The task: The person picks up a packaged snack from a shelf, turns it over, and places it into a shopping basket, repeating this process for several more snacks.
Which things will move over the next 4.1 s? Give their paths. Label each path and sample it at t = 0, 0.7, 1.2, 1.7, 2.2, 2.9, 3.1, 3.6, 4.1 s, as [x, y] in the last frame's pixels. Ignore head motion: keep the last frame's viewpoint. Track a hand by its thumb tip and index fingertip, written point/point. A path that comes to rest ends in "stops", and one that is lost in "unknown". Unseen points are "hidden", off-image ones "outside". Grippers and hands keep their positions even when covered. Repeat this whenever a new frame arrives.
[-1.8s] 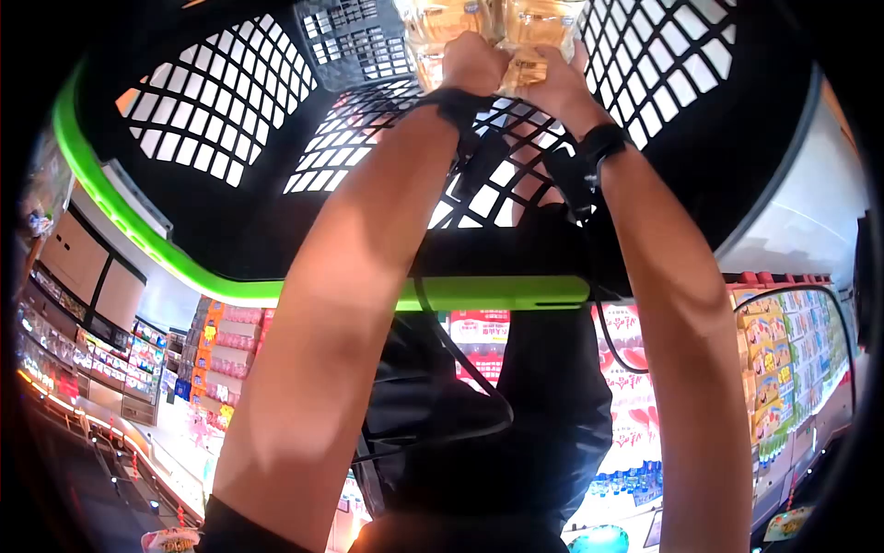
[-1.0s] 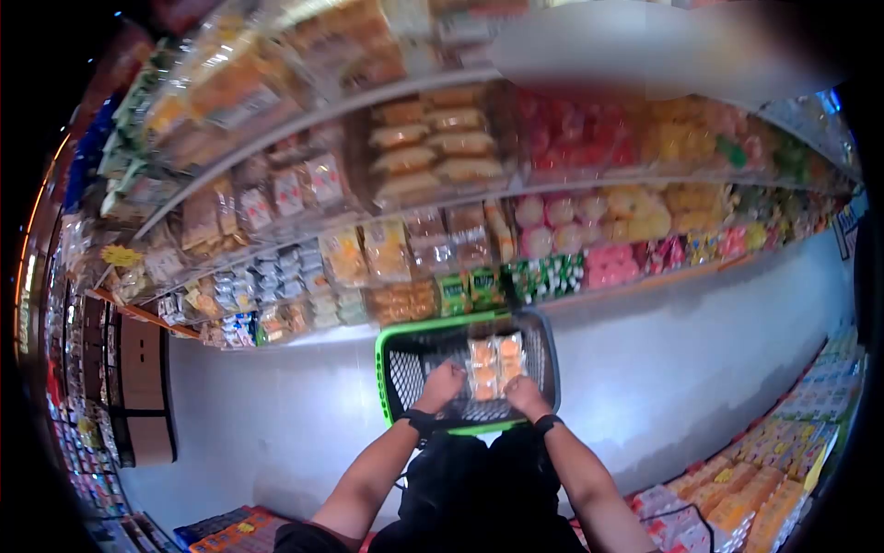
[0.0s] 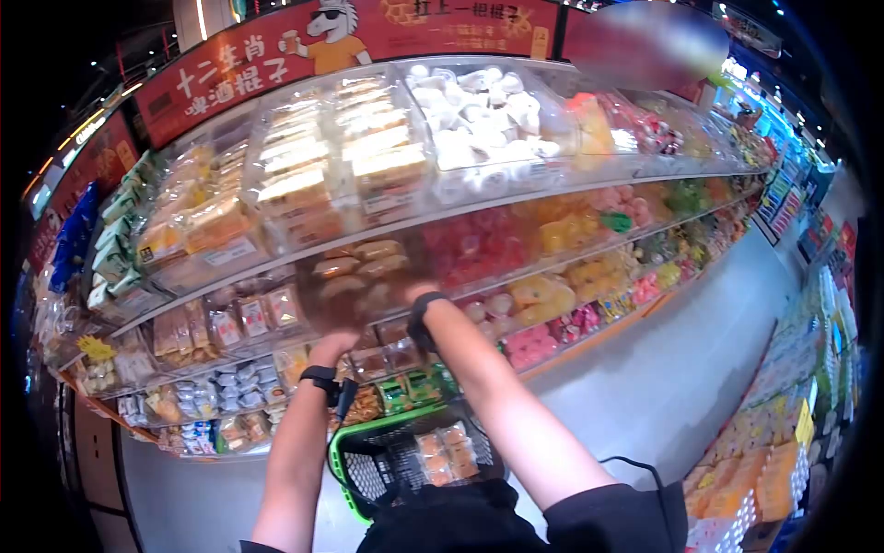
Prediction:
clear-wrapped square orange cake: hidden [361, 333] [339, 366] [356, 376] [357, 401] [413, 436] [428, 457] [440, 469] [441, 477]
left hand: [373, 313]/[359, 290] [376, 348]/[355, 324] [340, 376]/[362, 379] [294, 376]/[351, 358] [372, 393]/[393, 388] [390, 433]/[399, 431] [409, 456]/[413, 456] [432, 469]/[433, 473] [428, 474]/[421, 474]
right hand: [388, 290]/[389, 276] [370, 323]/[377, 319] [368, 354]/[367, 341] [369, 364]/[381, 362] [368, 409]/[369, 374] [420, 420]/[423, 421] [435, 441]/[436, 445] [442, 465]/[446, 467] [451, 470]/[457, 466]

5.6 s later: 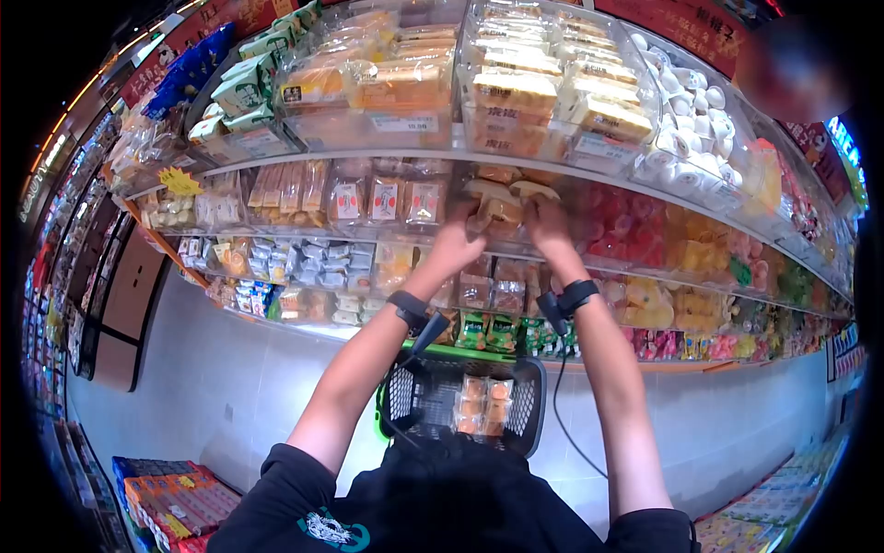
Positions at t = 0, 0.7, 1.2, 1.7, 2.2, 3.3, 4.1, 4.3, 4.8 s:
clear-wrapped square orange cake: [499, 205] [484, 376] [474, 400] stops
clear-wrapped square orange cake: hidden hidden hidden hidden hidden hidden [499, 260] [498, 312] [493, 309]
left hand: [487, 228]/[476, 208] [464, 362]/[471, 370] [463, 394]/[464, 399] [464, 404]/[459, 403] [466, 388]/[464, 380] [483, 230]/[484, 206] [488, 236]/[486, 233] [477, 283]/[483, 285] [480, 298]/[503, 302]
right hand: [527, 204]/[530, 203] [490, 372]/[491, 370] [480, 395]/[481, 394] [475, 408]/[483, 407] [484, 391]/[487, 389] [498, 227]/[502, 202] [524, 254]/[518, 262] [522, 314]/[512, 312] [488, 362]/[500, 334]

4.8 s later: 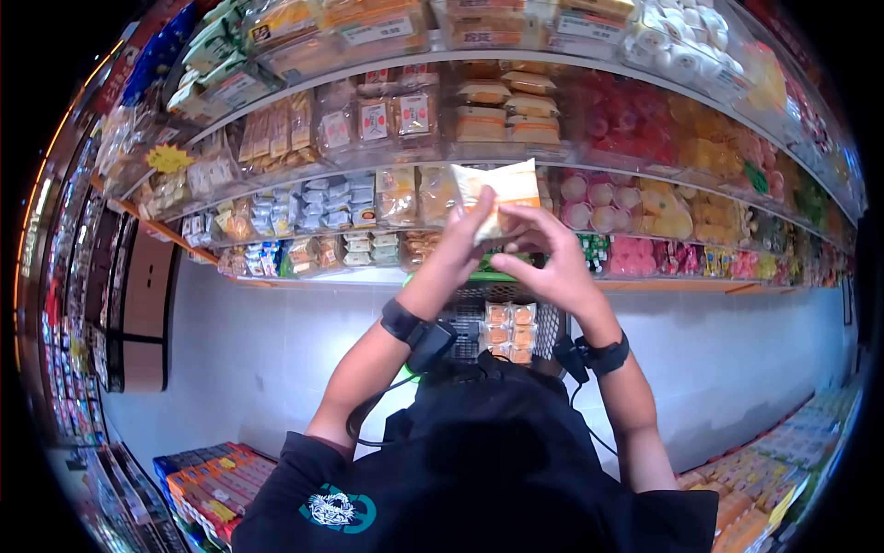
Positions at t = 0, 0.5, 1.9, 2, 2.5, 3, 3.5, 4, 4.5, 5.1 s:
clear-wrapped square orange cake: [497, 196] [486, 221] [470, 248] [463, 244] [493, 261] [489, 264] [475, 268] [475, 265] [482, 272] [458, 288]
left hand: [482, 187]/[509, 195] [442, 196]/[480, 215] [469, 240]/[459, 219] [457, 241]/[438, 223] [449, 230]/[471, 241] [444, 247]/[466, 261] [432, 252]/[457, 257] [433, 251]/[451, 253] [446, 256]/[474, 261] [426, 278]/[444, 281]
right hand: [499, 252]/[508, 219] [518, 221]/[512, 222] [503, 223]/[484, 226] [496, 228]/[484, 230] [513, 252]/[509, 246] [514, 249]/[507, 246] [503, 253]/[494, 258] stops

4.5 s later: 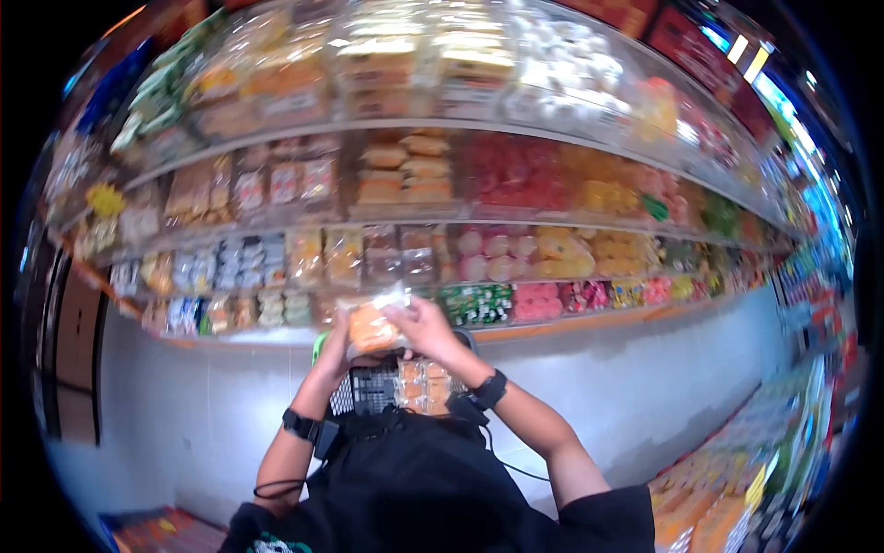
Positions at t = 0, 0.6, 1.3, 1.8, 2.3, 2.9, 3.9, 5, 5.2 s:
clear-wrapped square orange cake: [374, 325] [356, 340] [322, 364] [341, 366] [392, 373] [412, 366] stops
left hand: [340, 311]/[369, 316] [324, 333]/[343, 335] [249, 369]/[269, 370] [316, 360]/[329, 357] [378, 364]/[387, 366] [403, 363]/[400, 364] [394, 358]/[388, 356] [398, 243]/[381, 244] [396, 251]/[377, 234]
right hand: [387, 310]/[386, 307] [630, 195]/[663, 99] [500, 60]/[504, 13] [475, 162]/[483, 125] [426, 353]/[427, 352] [416, 368]/[420, 368] [406, 362]/[409, 362] [405, 200]/[427, 188] [405, 194]/[428, 185]

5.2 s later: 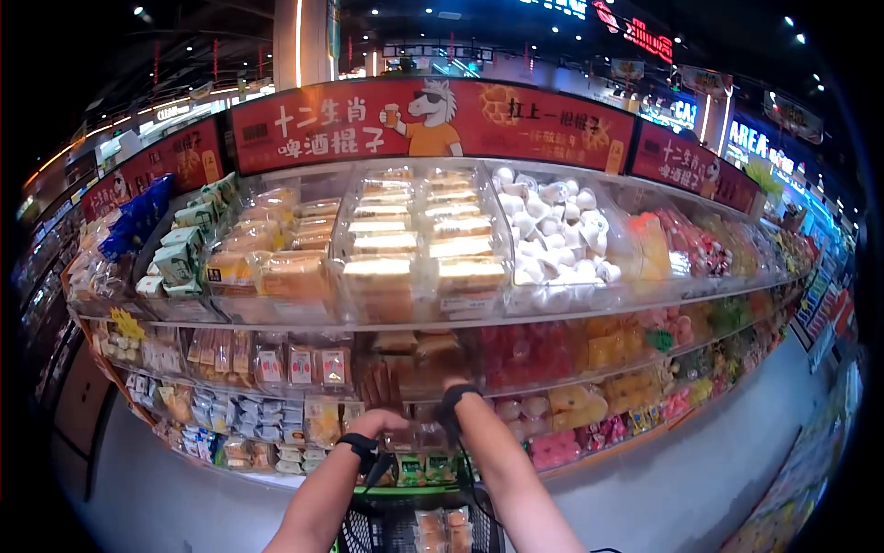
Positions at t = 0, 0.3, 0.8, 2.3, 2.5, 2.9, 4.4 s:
clear-wrapped square orange cake: hidden [432, 385] [420, 463] [397, 478] [383, 460] [386, 463] [443, 529]
left hand: [411, 426]/[392, 405] [416, 422]/[403, 400] [407, 450]/[414, 454] [382, 454]/[406, 453] [362, 453]/[387, 447] [365, 457]/[389, 452] [425, 521]/[427, 523]
right hand: [416, 379]/[438, 367] [406, 373]/[426, 359] [439, 445]/[447, 428] [424, 442]/[432, 452] [423, 448]/[431, 441] [420, 454]/[421, 454] [443, 529]/[449, 513]

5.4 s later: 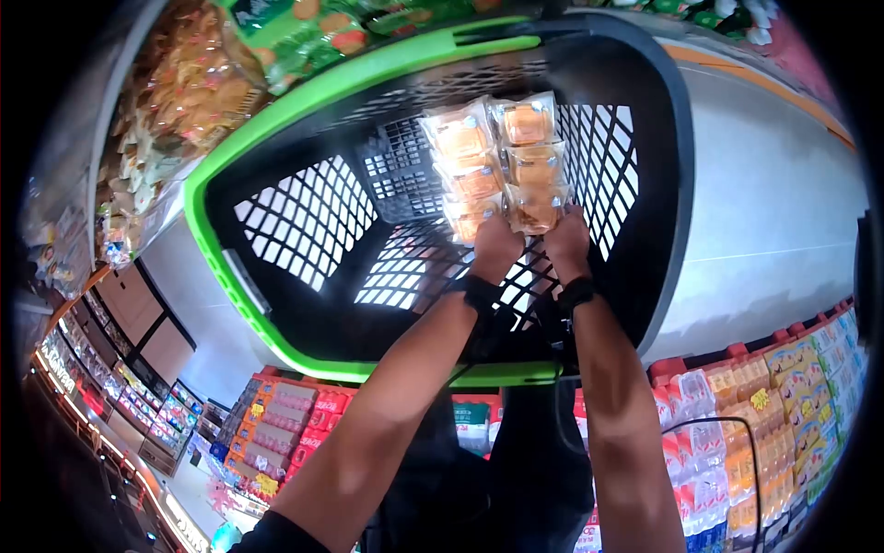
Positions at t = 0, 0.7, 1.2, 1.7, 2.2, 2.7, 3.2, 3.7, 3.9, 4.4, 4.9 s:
clear-wrapped square orange cake: [536, 209] outside outside outside outside hidden hidden hidden hidden hidden hidden
clear-wrapped square orange cake: hidden hidden hidden hidden hidden hidden hidden hidden hidden [544, 203] [527, 186]

